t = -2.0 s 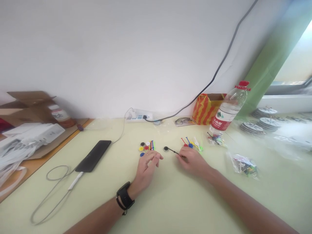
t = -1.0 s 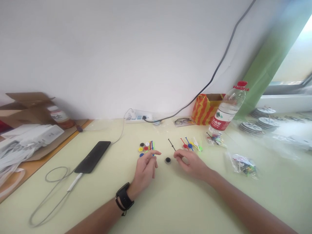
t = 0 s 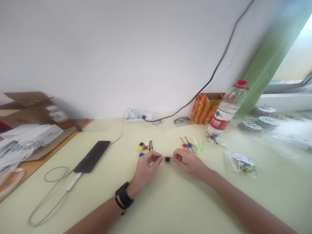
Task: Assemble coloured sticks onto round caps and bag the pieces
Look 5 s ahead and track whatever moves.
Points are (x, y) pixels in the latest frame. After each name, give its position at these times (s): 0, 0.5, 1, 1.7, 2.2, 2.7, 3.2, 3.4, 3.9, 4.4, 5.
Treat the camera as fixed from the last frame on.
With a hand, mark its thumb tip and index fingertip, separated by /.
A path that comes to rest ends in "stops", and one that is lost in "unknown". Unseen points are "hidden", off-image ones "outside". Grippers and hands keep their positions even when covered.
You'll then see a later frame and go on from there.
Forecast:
small clear plastic bag: hidden hidden hidden hidden hidden hidden hidden (166, 131) (170, 123) (167, 133) (169, 133)
left hand: (163, 158)/(162, 159) (163, 161)/(165, 160) (165, 167)/(172, 160) (162, 161)/(164, 151) (158, 156)/(160, 150) (160, 139)/(162, 138) (164, 128)/(164, 130) (163, 129)/(162, 133) (164, 121)/(161, 114) (159, 126)/(157, 130) (163, 142)/(163, 145)
right hand: (176, 160)/(175, 162) (175, 159)/(172, 162) (176, 159)/(171, 162) (175, 155)/(175, 143) (176, 151)/(182, 163) (176, 133)/(176, 134) (193, 121)/(193, 122) (188, 123)/(187, 124) (180, 119)/(180, 117) (176, 128)/(173, 122) (178, 134)/(170, 125)

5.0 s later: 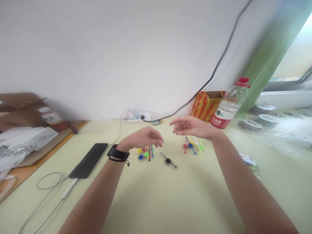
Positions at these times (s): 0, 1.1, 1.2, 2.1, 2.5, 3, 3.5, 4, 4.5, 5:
black arrow stick: (168, 161) (168, 161) (168, 161) (168, 161) (168, 161) (168, 161) (168, 161) (169, 160) (172, 149) (175, 124)
black round cap: (168, 161) (168, 161) (168, 161) (168, 161) (168, 161) (168, 161) (168, 161) (169, 161) (174, 151) (175, 125)
small clear plastic bag: (169, 135) (167, 128) (167, 128) (163, 134) (164, 129) (168, 129) (164, 125) (151, 125) (152, 128) (158, 133)
left hand: (163, 144)/(163, 147) (162, 133)/(163, 133) (162, 134)/(163, 133) (167, 131)/(172, 135) (166, 130)/(164, 106) (171, 141)/(177, 115) (165, 138)/(167, 114) (157, 133)/(152, 115) (157, 137)/(155, 119) (165, 144)/(167, 125)
right hand: (179, 136)/(171, 126) (174, 122)/(172, 119) (172, 125)/(170, 118) (170, 147)/(158, 135) (177, 112)/(162, 123) (178, 107)/(160, 128) (177, 111)/(170, 123) (178, 169)/(178, 161) (179, 149)/(179, 151) (181, 123)/(179, 125)

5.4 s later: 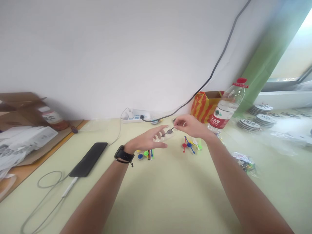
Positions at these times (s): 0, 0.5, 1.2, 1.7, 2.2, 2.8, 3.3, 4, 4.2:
red stick-and-cap spinner: (184, 146) (184, 146) (183, 143) (185, 140) (182, 132) (166, 122) (166, 116) (165, 126) (170, 119)
blue stick-and-cap spinner: (189, 146) (189, 146) (188, 143) (188, 140) (186, 134) (169, 126) (158, 138) hidden hidden
left hand: (168, 146)/(170, 127) (165, 145)/(168, 129) (165, 147)/(167, 132) (164, 147)/(167, 132) (164, 147)/(167, 131) (165, 137)/(171, 123) stops
right hand: (175, 128)/(175, 129) (186, 134)/(185, 134) (185, 137)/(186, 136) (190, 136)/(188, 133) (190, 130)/(187, 126) (177, 120)/(175, 113) (179, 111)/(179, 109) (175, 118)/(173, 119) (182, 110)/(180, 110)

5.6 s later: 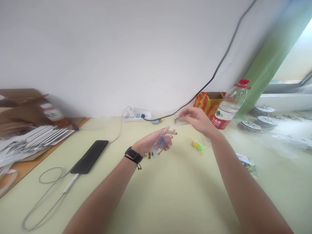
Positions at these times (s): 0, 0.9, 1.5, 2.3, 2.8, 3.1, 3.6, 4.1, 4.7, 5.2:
small clear plastic bag: (163, 141) (167, 135) (168, 135) (168, 141) (169, 141) (169, 139) (170, 140) (168, 137) (171, 143) (171, 143)
red stick-and-cap spinner: (169, 134) (167, 133) (168, 135) (170, 142) hidden hidden hidden (171, 135) (174, 141) (174, 142)
blue stick-and-cap spinner: (161, 140) (165, 137) (167, 139) (169, 143) (170, 143) (169, 140) (167, 139) (166, 139) (170, 143) (170, 144)
yellow stick-and-cap spinner: (195, 144) (188, 112) (177, 123) (173, 129) (176, 136) (174, 138) (173, 139) (169, 136) (172, 140) (172, 140)
white stick-and-cap spinner: hidden (197, 141) (197, 141) (197, 141) (197, 141) (197, 141) (197, 141) (197, 141) (197, 138) (182, 118)
left hand: (170, 125)/(177, 135) (172, 142)/(168, 136) (175, 146)/(170, 137) (174, 149)/(172, 138) (174, 149)/(174, 140) (174, 145)/(173, 137) (176, 144)/(175, 136) (174, 144)/(173, 138) (173, 149)/(173, 144) (173, 149)/(173, 144)
right hand: (183, 117)/(181, 118) (192, 106)/(192, 105) (177, 120)/(177, 123) (175, 126)/(173, 128) (179, 131)/(175, 126) (174, 125)/(178, 129) (177, 131)/(175, 131) (178, 119)/(177, 119) (195, 137)/(195, 136) (180, 117)/(185, 119)

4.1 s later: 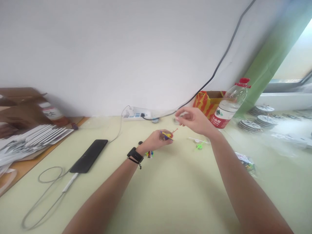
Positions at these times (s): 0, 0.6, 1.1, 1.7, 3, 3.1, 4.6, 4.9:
small clear plastic bag: (168, 136) (170, 142) stops
red stick-and-cap spinner: (171, 135) (174, 140) (174, 141) (173, 140) (173, 140) (173, 140) (173, 145) (173, 142)
blue stick-and-cap spinner: (166, 138) (170, 142) (170, 143) (169, 141) stops
yellow stick-and-cap spinner: (169, 135) (172, 139) stops
white stick-and-cap spinner: (197, 140) (197, 137) (181, 117) (176, 128) (173, 137) (173, 137) (173, 139) (173, 137)
right hand: (178, 118)/(177, 118) (195, 136)/(195, 135) (180, 116)/(184, 118) (178, 125)/(177, 126) (177, 142)/(177, 135) (177, 143)/(177, 138) (177, 147)/(178, 139) (176, 144)/(177, 137)

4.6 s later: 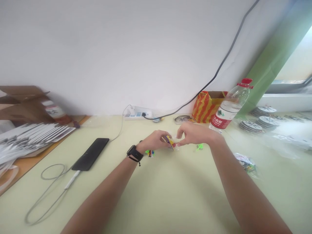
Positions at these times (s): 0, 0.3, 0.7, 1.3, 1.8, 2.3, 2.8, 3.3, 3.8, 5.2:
small clear plastic bag: (171, 142) (171, 141) (170, 139) (173, 139) (171, 136) (162, 135) stops
red stick-and-cap spinner: (174, 144) (174, 142) (175, 141) (176, 140) (174, 139) (166, 137) (166, 138) (167, 138) (165, 137) hidden
blue stick-and-cap spinner: (169, 141) (168, 139) (167, 138) (171, 142) (169, 140) (161, 139) (162, 141) (164, 140) hidden hidden
yellow stick-and-cap spinner: (171, 141) (171, 139) (170, 138) (174, 139) (172, 138) (163, 138) (163, 139) (165, 138) (161, 137) hidden
white stick-and-cap spinner: (174, 139) (173, 137) (173, 135) hidden hidden (166, 135) (167, 136) (168, 137) hidden hidden
green stick-and-cap spinner: (200, 146) (200, 146) (200, 146) (200, 146) (200, 146) (200, 146) (194, 126) (177, 116) (166, 122) (164, 130)
left hand: (172, 147)/(172, 140) (172, 145)/(173, 141) (173, 144)/(173, 140) (171, 134)/(171, 135) (168, 129)/(167, 129) (165, 123)/(164, 124) (163, 120)/(162, 120) (163, 125)/(170, 121) (159, 125)/(165, 120) (162, 125)/(166, 119)
right hand: (178, 147)/(179, 139) (177, 144)/(178, 137) (175, 141)/(176, 135) (180, 131)/(179, 135) (179, 128)/(178, 132) (199, 140)/(195, 138) (193, 125)/(194, 124) (178, 112)/(179, 113) (172, 120)/(172, 121) (170, 127)/(168, 125)

